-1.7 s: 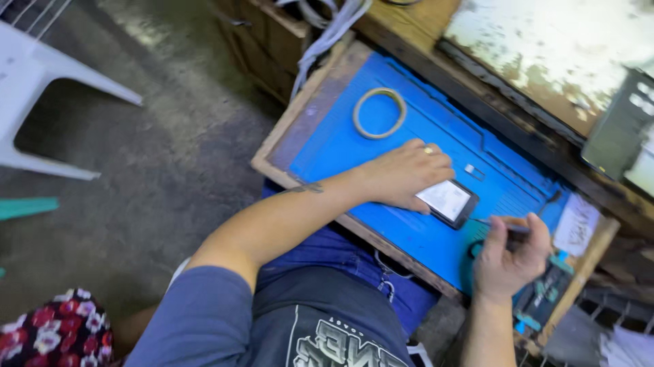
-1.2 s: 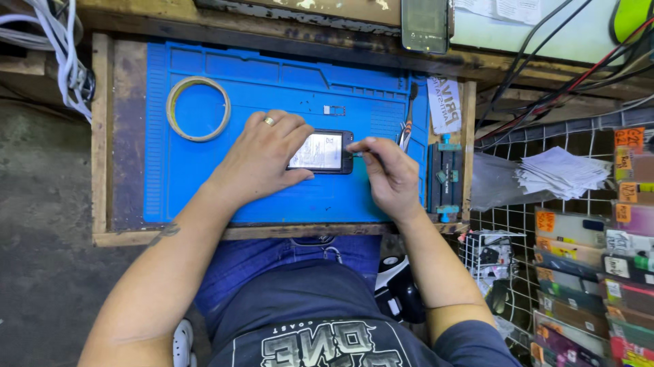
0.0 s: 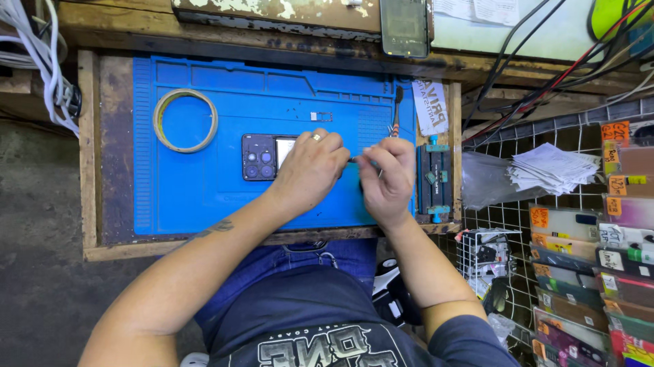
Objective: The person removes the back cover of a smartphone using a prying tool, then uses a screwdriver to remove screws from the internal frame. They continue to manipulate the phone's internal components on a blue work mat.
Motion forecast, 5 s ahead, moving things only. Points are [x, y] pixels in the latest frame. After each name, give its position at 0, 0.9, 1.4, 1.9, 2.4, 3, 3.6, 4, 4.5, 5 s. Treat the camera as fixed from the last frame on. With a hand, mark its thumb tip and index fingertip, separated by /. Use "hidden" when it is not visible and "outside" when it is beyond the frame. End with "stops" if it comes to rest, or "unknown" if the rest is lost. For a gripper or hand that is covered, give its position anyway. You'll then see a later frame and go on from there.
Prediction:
small precision screwdriver: [363, 160] [377, 153] [392, 144] [395, 143] [396, 145] [402, 143] [404, 143] [378, 155] [362, 155] [360, 166]
left hand: [341, 169]/[337, 169] [342, 162]/[333, 164] [343, 163]/[335, 157] [341, 162]/[333, 157] [342, 183]/[339, 176] [340, 179]/[337, 170] [292, 121]/[292, 120] [286, 191]/[278, 144] [286, 190]/[277, 142] [285, 187]/[275, 139]
right hand: [356, 162]/[366, 147] [377, 156]/[391, 134] [397, 146]/[417, 121] [400, 143]/[420, 119] [402, 146]/[422, 123] [408, 145]/[430, 124] [411, 145]/[434, 123] [377, 155]/[401, 134] [357, 157]/[374, 142] [356, 165]/[371, 150]

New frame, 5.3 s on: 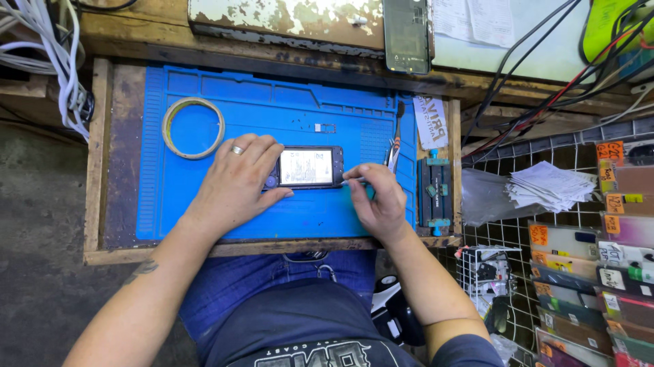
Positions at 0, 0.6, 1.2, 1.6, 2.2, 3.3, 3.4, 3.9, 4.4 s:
left hand: [287, 196]/[279, 148] [288, 194]/[280, 146] [286, 197]/[281, 151] [287, 198]/[285, 151] [332, 195]/[326, 191] [307, 141]/[301, 138] [304, 136]/[298, 135] [288, 205]/[289, 152] [285, 198]/[285, 145]
right hand: [351, 180]/[361, 168] [347, 184]/[349, 174] [348, 187]/[348, 174] [349, 185]/[352, 172] [347, 194]/[352, 177] [362, 189]/[382, 169] [362, 188]/[380, 168] [354, 190]/[360, 177] [354, 185]/[361, 170]

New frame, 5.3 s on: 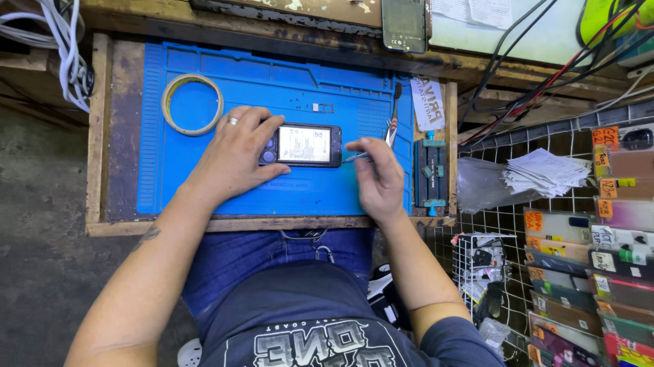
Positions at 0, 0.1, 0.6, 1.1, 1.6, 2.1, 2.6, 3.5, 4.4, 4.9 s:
smartphone with exposed battery: [293, 144] [292, 143] [292, 143] [293, 144] [293, 144] [293, 144] [295, 142] [343, 135] [293, 142] [291, 141]
small precision screwdriver: [358, 156] [359, 158] [354, 160] [358, 156] [360, 155] [362, 155] [362, 153] [354, 158] [360, 154] [377, 153]
left hand: [284, 173]/[280, 119] [288, 173]/[286, 120] [306, 174]/[309, 124] [306, 124]/[300, 123] [305, 119]/[299, 118] [304, 113]/[299, 116] [296, 139]/[310, 122] [245, 190]/[195, 135] [336, 167]/[331, 167] [339, 160]/[335, 156]
right hand: [355, 160]/[361, 140] [352, 160]/[364, 142] [345, 162]/[355, 144] [353, 155]/[362, 136] [354, 155]/[364, 135] [354, 155]/[365, 137] [356, 153]/[366, 135] [355, 161]/[361, 144] [353, 159]/[367, 135] [368, 158]/[395, 138]

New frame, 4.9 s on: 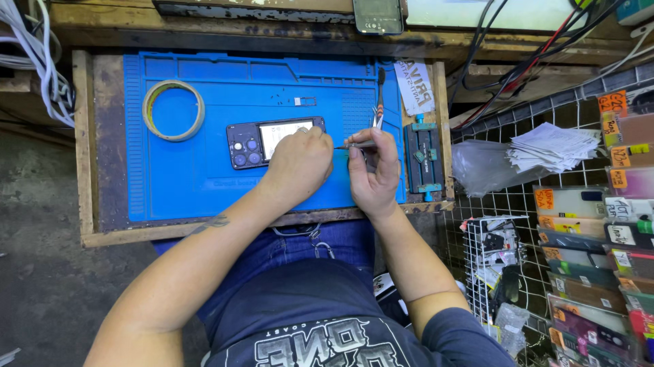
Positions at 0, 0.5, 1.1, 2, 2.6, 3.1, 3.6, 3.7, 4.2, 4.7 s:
small precision screwdriver: [359, 146] [364, 144] [371, 142] [338, 140] [324, 146] [272, 153] [252, 159] [253, 156] [252, 151] [248, 157]
left hand: [326, 157]/[321, 153] [324, 158]/[321, 156] [286, 98]/[274, 103] [255, 173]/[250, 123] [247, 174]/[233, 121] [242, 173]/[230, 127] [242, 171]/[229, 130] [242, 171]/[230, 129] [242, 169]/[233, 132] [250, 168]/[254, 149]
right hand: [352, 151]/[373, 129] [355, 150]/[382, 127] [362, 148]/[392, 124] [331, 156]/[330, 148] [315, 152]/[332, 123] [267, 158]/[270, 136] [252, 163]/[249, 149] [253, 161]/[246, 147] [251, 160]/[241, 140] [254, 164]/[244, 151]

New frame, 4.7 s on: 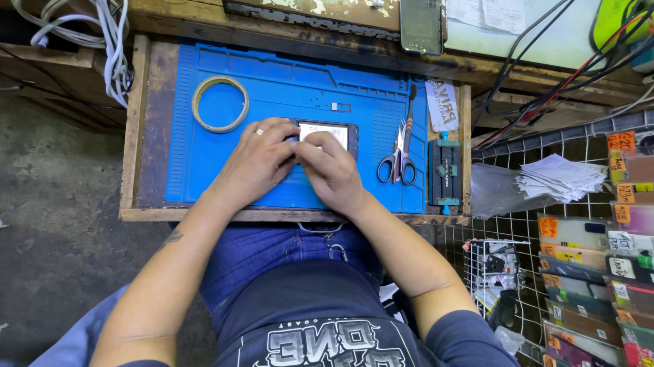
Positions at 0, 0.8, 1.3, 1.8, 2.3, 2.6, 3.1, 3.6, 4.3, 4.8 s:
small precision screwdriver: [297, 151] [303, 152] [304, 149] [329, 142] [318, 147] [313, 149] [304, 151] [327, 146] [315, 140] [306, 144]
left hand: [291, 163]/[298, 146] [296, 162]/[298, 149] [297, 161]/[299, 150] [300, 158]/[295, 150] [287, 151]/[286, 145] [290, 161]/[288, 153] [293, 163]/[292, 154] [296, 156]/[295, 151] [296, 101]/[292, 105] [297, 101]/[292, 104]
right hand: [301, 159]/[297, 145] [303, 160]/[299, 141] [306, 159]/[304, 139] [329, 147]/[343, 120] [313, 154]/[321, 127] [311, 155]/[315, 131] [307, 160]/[304, 141] [325, 151]/[339, 125] [311, 147]/[317, 121] [297, 149]/[298, 131]

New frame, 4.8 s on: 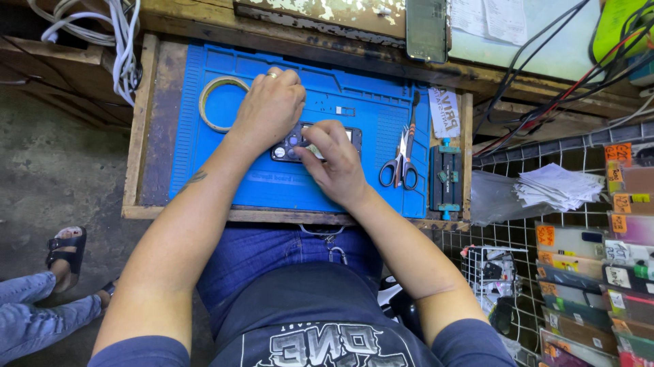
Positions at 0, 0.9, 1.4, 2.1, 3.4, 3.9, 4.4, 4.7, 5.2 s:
small precision screwdriver: [310, 144] [303, 135] [309, 135] [306, 136] [323, 131] [335, 129] stops
left hand: [301, 101]/[295, 103] [290, 145]/[293, 135] [292, 147]/[292, 137] [290, 148]/[289, 139] [291, 148]/[291, 137] [297, 137]/[295, 136] [294, 140]/[292, 136] [297, 140]/[296, 136] [300, 143]/[295, 136]
right hand: [301, 148]/[302, 130] [310, 134]/[308, 119] [306, 138]/[307, 120] [310, 138]/[307, 117] [322, 137]/[331, 109] [332, 133]/[347, 104] stops

